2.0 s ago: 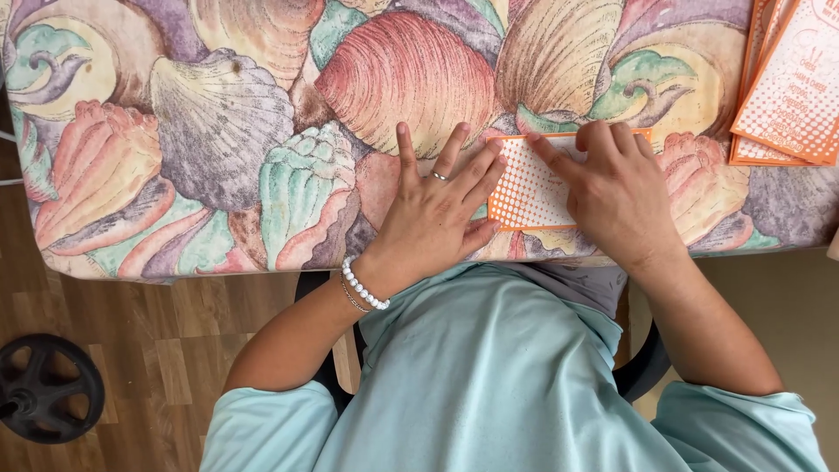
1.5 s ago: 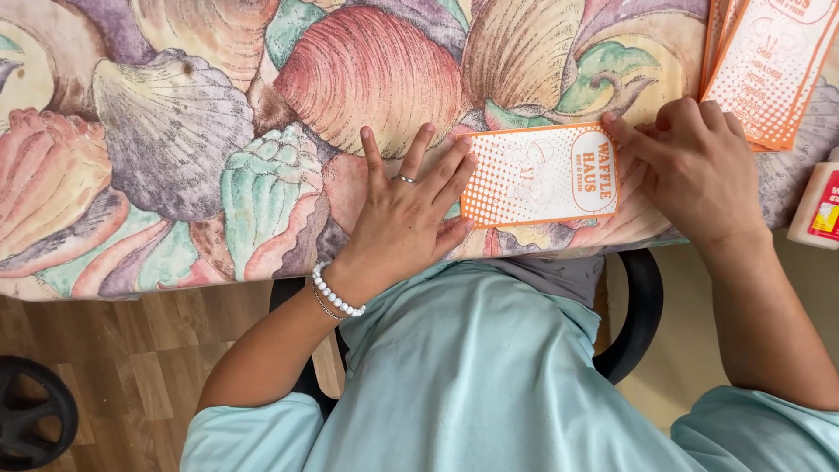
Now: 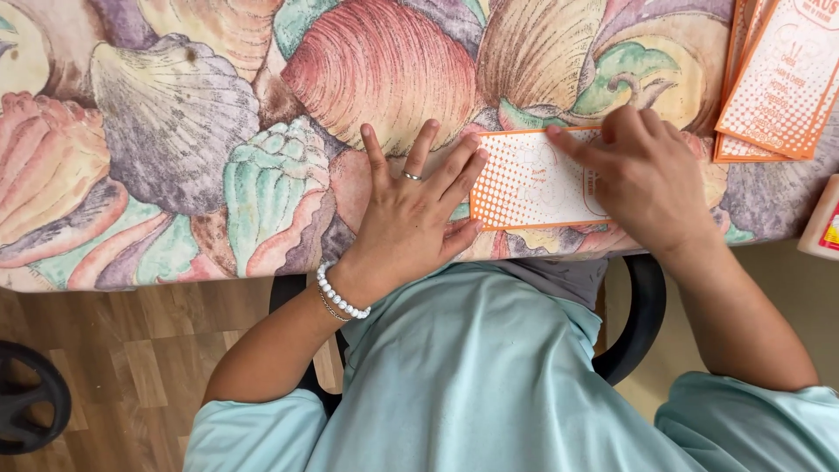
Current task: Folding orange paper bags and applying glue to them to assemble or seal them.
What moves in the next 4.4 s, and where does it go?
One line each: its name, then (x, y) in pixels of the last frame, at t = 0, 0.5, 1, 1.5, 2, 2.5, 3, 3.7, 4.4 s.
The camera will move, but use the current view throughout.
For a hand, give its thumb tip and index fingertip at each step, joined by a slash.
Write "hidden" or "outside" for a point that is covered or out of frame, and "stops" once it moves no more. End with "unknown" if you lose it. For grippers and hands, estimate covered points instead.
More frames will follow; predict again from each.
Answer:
orange and white paper bag: (551, 177) (552, 176) (533, 181) (525, 181) (545, 181) (555, 176) (564, 175) (567, 174) (720, 161)
left hand: (485, 225)/(485, 149) (483, 226)/(485, 150) (483, 226)/(486, 150) (484, 226)/(485, 147) (482, 226)/(483, 132) (485, 225)/(482, 130) (499, 214)/(498, 128) (484, 213)/(487, 209) (552, 223)/(557, 222)
right hand: (607, 155)/(553, 130) (688, 156)/(639, 124) (531, 175)/(503, 139) (529, 176)/(504, 136) (558, 179)/(536, 136) (668, 154)/(657, 110) (682, 152)/(684, 151) (697, 199)/(709, 202) (665, 187)/(716, 143)

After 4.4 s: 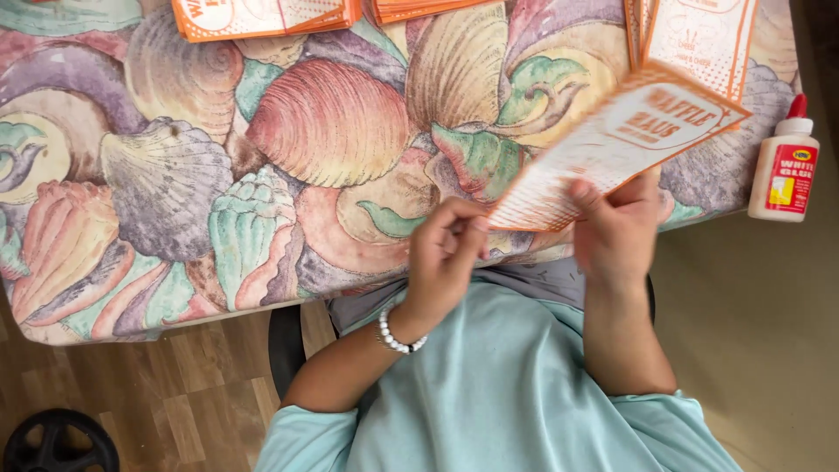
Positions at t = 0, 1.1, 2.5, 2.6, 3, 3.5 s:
stack of orange and white paper bags: (697, 37) (742, 1) (609, 89) (614, 91) (573, 159) (504, 256)
left hand: (480, 222)/(486, 221) (667, 63)/(661, 48) (553, 122)/(552, 112) (550, 139)/(554, 136) (480, 198)/(486, 187) (431, 270)/(411, 292)
right hand: (582, 175)/(624, 129) (701, 61)/(726, 17) (579, 120)/(601, 87) (576, 119)/(608, 76) (611, 160)/(719, 107) (576, 213)/(573, 222)

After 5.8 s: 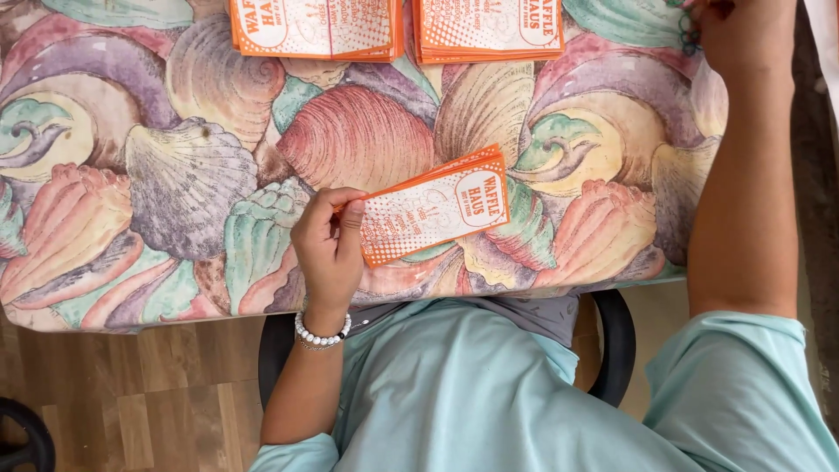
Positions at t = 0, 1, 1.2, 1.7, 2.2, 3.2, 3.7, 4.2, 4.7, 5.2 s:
stack of orange and white paper bags: (433, 206) (439, 201) (497, 148) (635, 22) (661, 15) (663, 1) (652, 20) stops
round white plastic bottle: hidden hidden hidden hidden hidden hidden hidden hidden outside (444, 193)
teal bottle cap: hidden hidden hidden hidden hidden hidden hidden hidden outside (446, 175)
left hand: (354, 199)/(362, 199) (362, 178)/(374, 178) (425, 106)/(430, 108) outside outside outside (426, 7)/outside outside outside (455, 210)/(443, 160)
right hand: (698, 10)/(695, 2) (779, 21)/(798, 26) (771, 11)/(781, 20) outside/(724, 5) (710, 6)/(724, 12) outside/(726, 0) outside (775, 43)/(791, 28) (786, 178)/outside (716, 250)/outside

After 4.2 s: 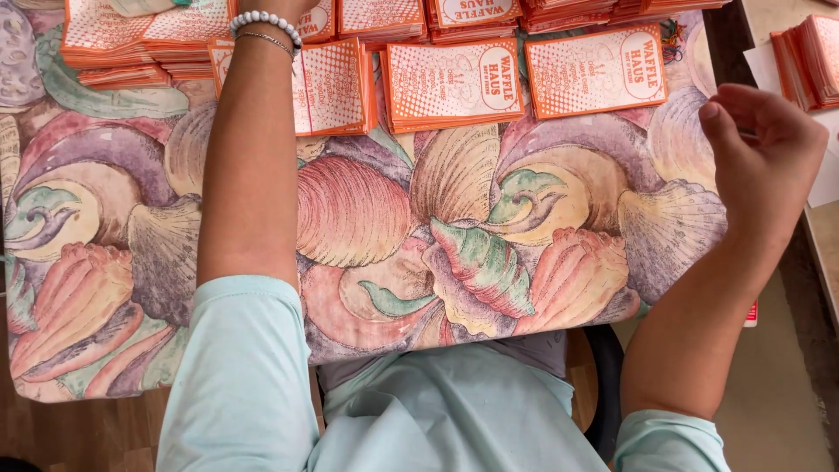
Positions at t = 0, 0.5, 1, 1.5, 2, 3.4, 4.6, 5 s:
white glue bottle with red label: (751, 313) (751, 313) (735, 289) (719, 274) (517, 250) (485, 318) (488, 362) (505, 355)
red and white nozzle cap: (736, 240) (735, 239) (734, 239) (724, 219) (491, 206) (513, 304) (532, 347) (553, 340)
round white plastic bottle: hidden (390, 25) (411, 252) (411, 257) (413, 273) stops
teal bottle cap: hidden (384, 36) (412, 237) (411, 246) (421, 262) stops
left hand: (414, 29)/outside (408, 58)/outside (425, 267)/(410, 223) (424, 267)/(408, 228) (435, 285)/(412, 240) (513, 323)/(500, 290) (514, 391)/(517, 338) (530, 383)/(539, 328)
right hand: (701, 103)/(713, 89) (730, 223)/(788, 202) (683, 287)/(829, 275) (687, 272)/(792, 254) (508, 265)/(541, 208) (486, 326)/(502, 292) (525, 401)/(517, 327) (546, 368)/(529, 322)

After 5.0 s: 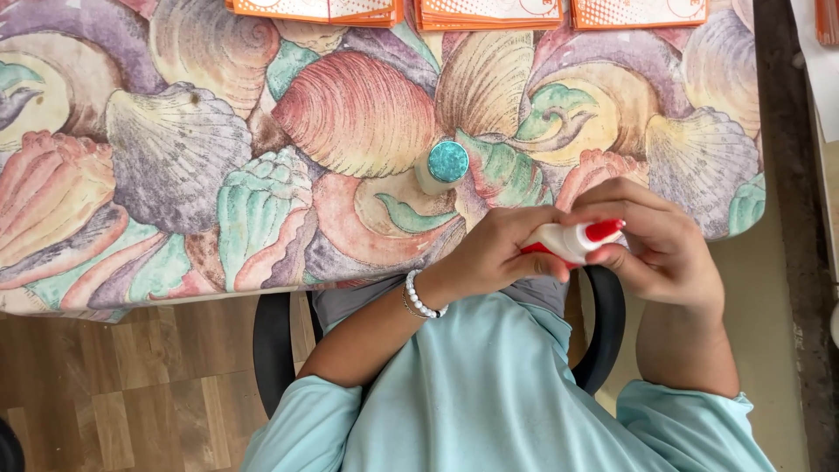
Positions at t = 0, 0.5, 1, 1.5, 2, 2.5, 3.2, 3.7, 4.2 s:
white glue bottle with red label: (548, 244) (553, 224) (541, 206) (529, 204) (526, 206) (530, 207) stops
red and white nozzle cap: (594, 235) (593, 216) (573, 199) (554, 199) (547, 203) (565, 187) (561, 151) stops
left hand: (567, 278)/(573, 230) (574, 254)/(570, 210) (553, 221)/(556, 185) (534, 215)/(545, 182) (537, 217)/(541, 191) (549, 224)/(543, 192) (537, 222)/(538, 190) (534, 222)/(529, 183) (455, 225)/(400, 193)
right hand: (591, 257)/(570, 215) (582, 261)/(632, 132) (556, 223)/(616, 127) (536, 232)/(605, 128) (535, 215)/(581, 143) (578, 214)/(595, 124) (566, 148)/(573, 127) (584, 152)/(588, 128) (577, 122)/(587, 96)

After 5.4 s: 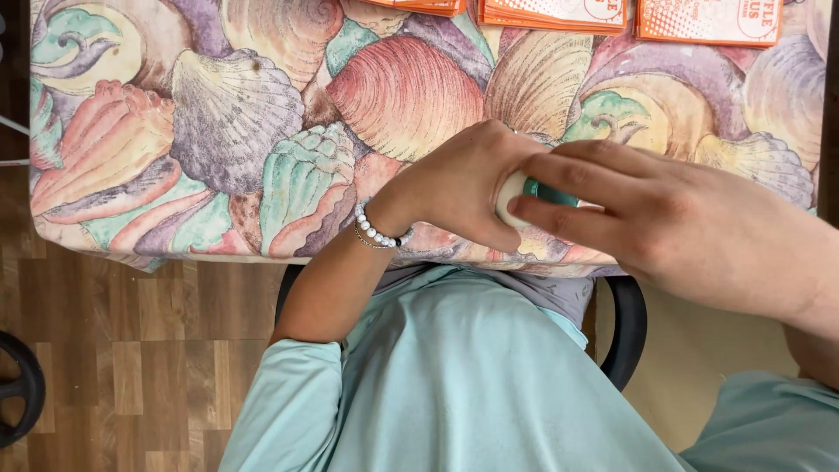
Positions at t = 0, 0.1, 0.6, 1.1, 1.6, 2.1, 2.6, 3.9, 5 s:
white glue bottle with red label: (574, 212) (574, 212) (574, 212) (574, 212) (574, 212) (574, 212) (574, 212) (574, 212) (556, 215)
round white plastic bottle: (511, 199) (511, 202) (535, 188) (548, 174) (557, 183) (556, 186) (557, 185) (562, 183) (563, 182)
teal bottle cap: (552, 191) (551, 198) (580, 182) (625, 178) (655, 205) (642, 204) (708, 218) hidden (644, 217)
left hand: (512, 232)/(509, 197) (512, 229)/(523, 201) (536, 222)/(555, 163) (548, 212)/(586, 158) (550, 205)/(591, 169) (538, 208)/(590, 168) (534, 204)/(593, 165) (530, 195)/(597, 162) (534, 196)/(596, 158)
right hand: (579, 219)/(527, 208) (583, 218)/(524, 209) (598, 217)/(564, 200) (640, 198)/(634, 187) (656, 239)/(679, 188) (647, 236)/(666, 188) (703, 251)/(727, 206) (568, 243)/(632, 193) (551, 219)/(587, 184)

